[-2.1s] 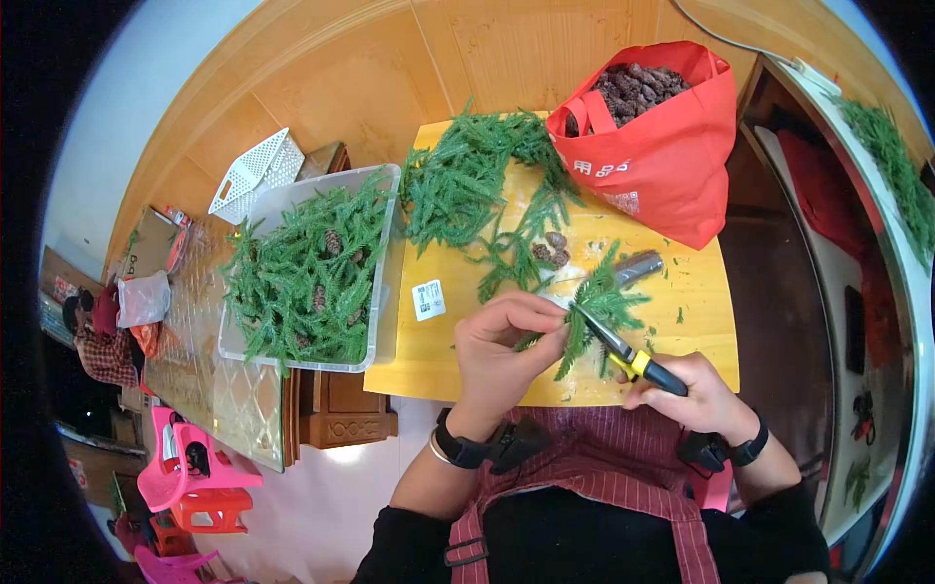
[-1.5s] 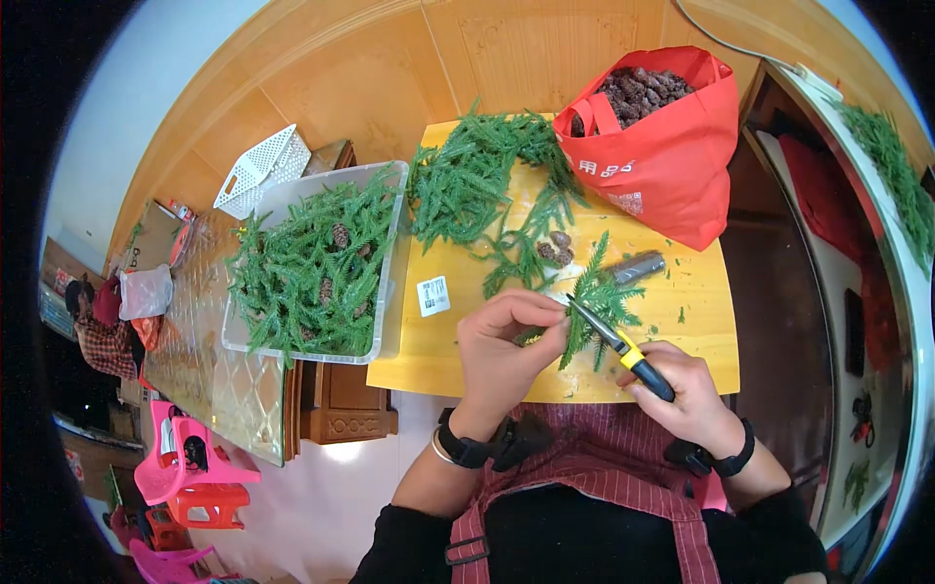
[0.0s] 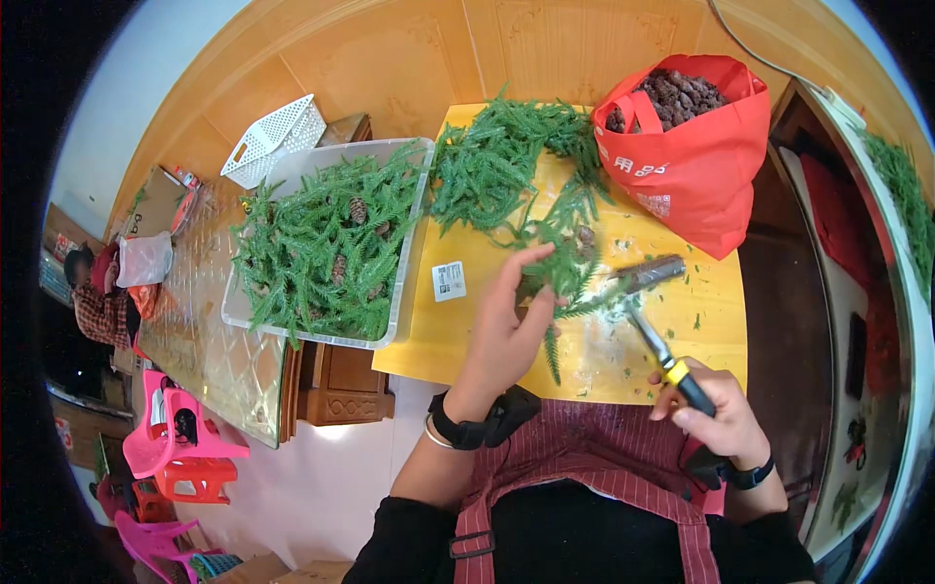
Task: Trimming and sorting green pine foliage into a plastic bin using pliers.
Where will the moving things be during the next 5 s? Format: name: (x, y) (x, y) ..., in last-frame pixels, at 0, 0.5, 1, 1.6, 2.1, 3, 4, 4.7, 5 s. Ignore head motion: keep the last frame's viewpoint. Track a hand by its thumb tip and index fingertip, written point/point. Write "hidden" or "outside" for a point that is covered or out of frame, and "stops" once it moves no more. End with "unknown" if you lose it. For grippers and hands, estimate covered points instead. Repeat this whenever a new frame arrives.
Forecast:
yellow and black needle-nose pliers: (669, 365) (638, 343) (641, 337) (623, 328) (620, 330) (591, 329) (693, 328) (684, 317) (684, 317)
green pine sprig: (561, 289) (574, 291) (575, 284) (594, 300) (597, 304) (571, 312) (516, 300) (605, 314) (599, 332)
left hand: (549, 287)/(550, 255) (564, 308)/(562, 284) (569, 310)/(561, 289) (577, 327)/(570, 312) (572, 330)/(572, 310) (555, 331)/(550, 322) (528, 330)/(528, 299) (593, 353)/(588, 325) (595, 366)/(587, 338)
right hand: (676, 413)/(664, 410) (651, 395)/(643, 389) (645, 389)/(640, 376) (625, 388)/(630, 358) (632, 394)/(618, 384) (600, 381)/(620, 377) (701, 368)/(709, 356) (626, 349)/(625, 323) (616, 361)/(616, 338)

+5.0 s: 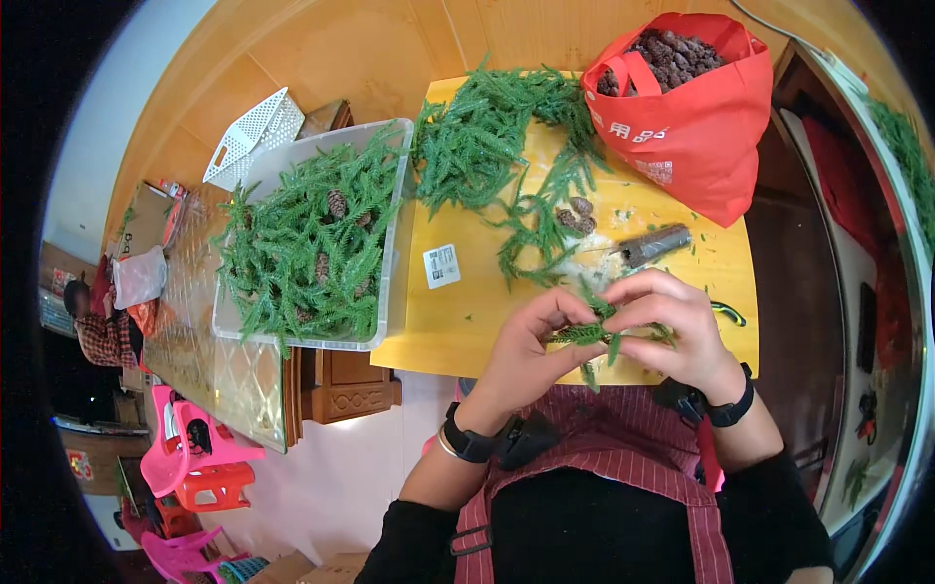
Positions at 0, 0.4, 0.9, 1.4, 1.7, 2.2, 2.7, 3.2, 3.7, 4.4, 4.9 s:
green pine sprig: (600, 330) (601, 328) (579, 328) (517, 321) (500, 290) stops
small brown pine cone: (581, 206) (581, 206) (581, 206) (581, 206) (581, 206) (581, 206) (588, 202) (580, 288) (571, 284) (587, 286) (600, 294)
thin brown wire: hidden hidden hidden hidden hidden hidden hidden hidden (609, 249) (615, 288) (615, 281)
left hand: (599, 354)/(589, 324) (602, 354)/(592, 321) (579, 337)/(568, 317) (514, 311)/(508, 298) (497, 289)/(491, 270) (530, 295)/(530, 271) (550, 303)/(547, 269) (568, 296)/(557, 284) (573, 301)/(569, 258) (599, 323)/(576, 257) (613, 331)/(584, 266)
right hand: (622, 348)/(620, 324) (620, 339)/(634, 323) (602, 330)/(616, 314) (591, 293)/(586, 277) (610, 251)/(609, 242) (572, 182)/(581, 182) (586, 210)/(597, 192) (588, 307)/(574, 269) (656, 250)/(629, 239) (643, 289)/(639, 272) (632, 294)/(628, 280)

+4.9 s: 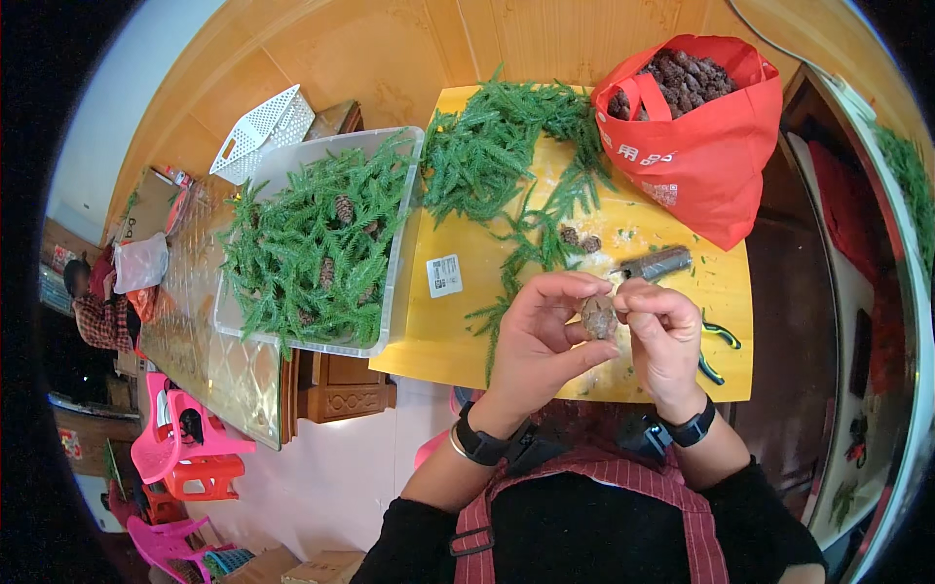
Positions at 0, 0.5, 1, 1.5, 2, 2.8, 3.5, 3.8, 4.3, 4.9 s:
small brown pine cone: (599, 315) (598, 316) (585, 311) (578, 311) (579, 334) (587, 366) (592, 364) (592, 360) (588, 348) (597, 357)
thin brown wire: (615, 304) (615, 305) (610, 305) (602, 305) (589, 321) (618, 371) (614, 350) (608, 337) (586, 304) (608, 327)
left hand: (610, 352)/(585, 288) (572, 319)/(583, 294) (552, 300)/(574, 286) (544, 292)/(570, 282) (555, 305)/(585, 310) (591, 344)/(607, 360) (593, 352)/(609, 350) (593, 348)/(612, 340) (579, 334)/(601, 330) (592, 352)/(608, 347)
right hand: (630, 317)/(627, 304) (624, 314)/(622, 302) (613, 312)/(598, 296) (606, 309)/(604, 302) (603, 336)/(598, 294) (610, 404)/(577, 316) (612, 322)/(589, 299) (607, 311)/(600, 314) (615, 353)/(588, 307) (612, 368)/(605, 339)

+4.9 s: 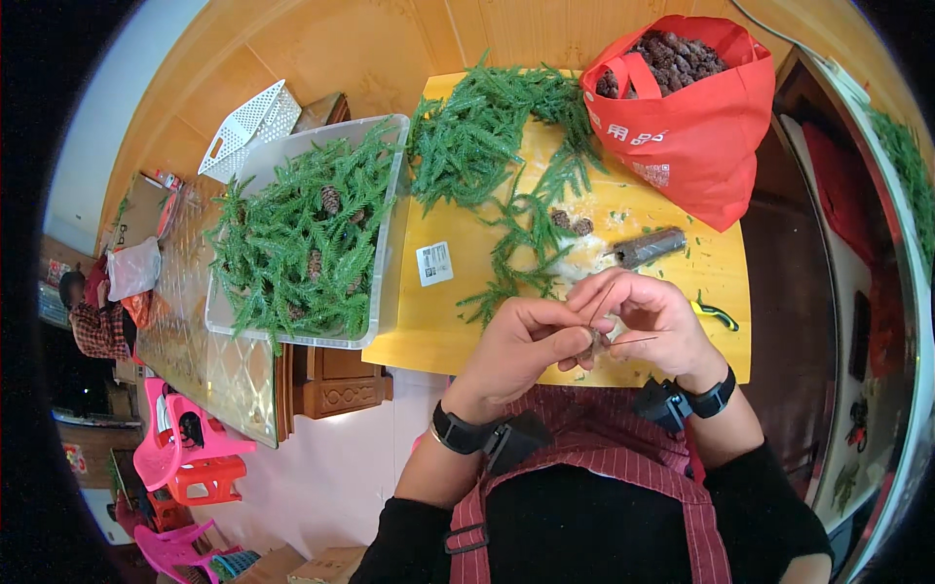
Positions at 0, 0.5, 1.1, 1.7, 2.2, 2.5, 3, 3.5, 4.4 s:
yellow and black needle-nose pliers: (697, 311) (697, 311) (697, 311) (697, 311) (697, 311) (688, 313) (697, 321) (664, 331) (665, 327)
small brown pine cone: (592, 342) (583, 331) (580, 323) (580, 322) (581, 308) (591, 304) (589, 306) (585, 310) (584, 298)
thin brown wire: (602, 310) (602, 311) (603, 295) (605, 293) (594, 274) (595, 269) (597, 269) (599, 277) (608, 265)
left hand: (586, 336)/(602, 331) (590, 344)/(601, 321) (591, 339)/(597, 309) (594, 340)/(594, 303) (596, 324)/(599, 284) (581, 310)/(599, 278) (577, 308)/(590, 281) (578, 313)/(585, 287) (584, 305)/(578, 276)
right hand: (607, 352)/(599, 322) (604, 343)/(592, 313) (597, 322)/(604, 317) (604, 318)/(607, 313) (662, 323)/(668, 277) (699, 350)/(702, 300) (701, 358)/(715, 354) (678, 372)/(677, 351) (665, 364)/(677, 356)

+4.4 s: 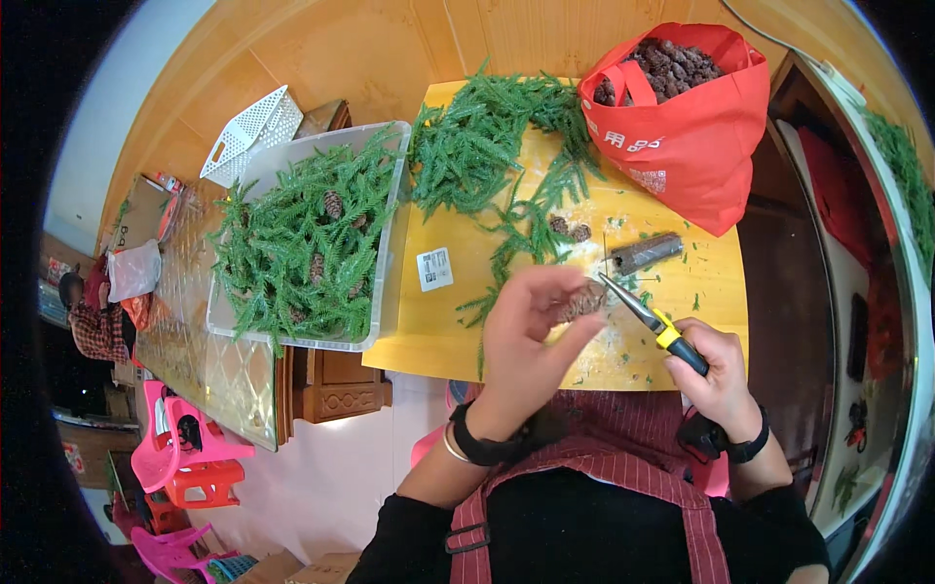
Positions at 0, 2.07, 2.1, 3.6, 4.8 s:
yellow and black needle-nose pliers: (662, 328) (704, 320) stops
green pine sprig: (492, 298) (492, 298) (492, 298) (593, 307) (572, 279)
small brown pine cone: (583, 301) (612, 327) (618, 327) (636, 342) (669, 326)
thin brown wire: (606, 269) (613, 315) (607, 310) hidden (644, 298)
left hand: (582, 307)/(577, 280) (593, 336)/(589, 311) (577, 326)/(572, 298) (571, 303)/(573, 273) (543, 279)/(550, 267)
right hand: (663, 366)/(675, 359) (632, 317)/(624, 309) (636, 310)/(628, 307) (644, 324)/(631, 323) (683, 297)/(664, 298)

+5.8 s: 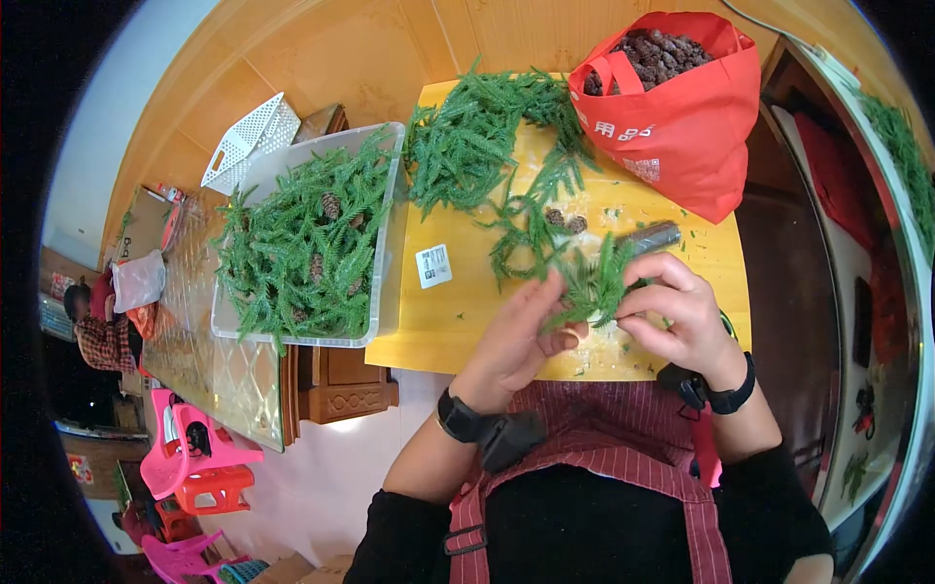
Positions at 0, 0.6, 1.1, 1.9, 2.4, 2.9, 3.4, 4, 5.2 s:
small brown pine cone: hidden hidden hidden (642, 332) (631, 325) (611, 315) (614, 311) (611, 308) (620, 334)
left hand: (551, 279)/(572, 277) (592, 336)/(572, 270) (589, 326)/(582, 293) (578, 308)/(563, 280) (577, 304)/(557, 278) (587, 309)/(576, 293) (583, 304)/(579, 290) (590, 313)/(576, 287) (576, 304)/(564, 279)
right hand: (628, 326)/(628, 316) (632, 336)/(631, 328) (632, 339)/(630, 330) (640, 331)/(636, 325) (620, 335)/(628, 315) (608, 326)/(617, 298) (612, 328)/(635, 295) (607, 323)/(631, 289) (625, 346)/(607, 309)

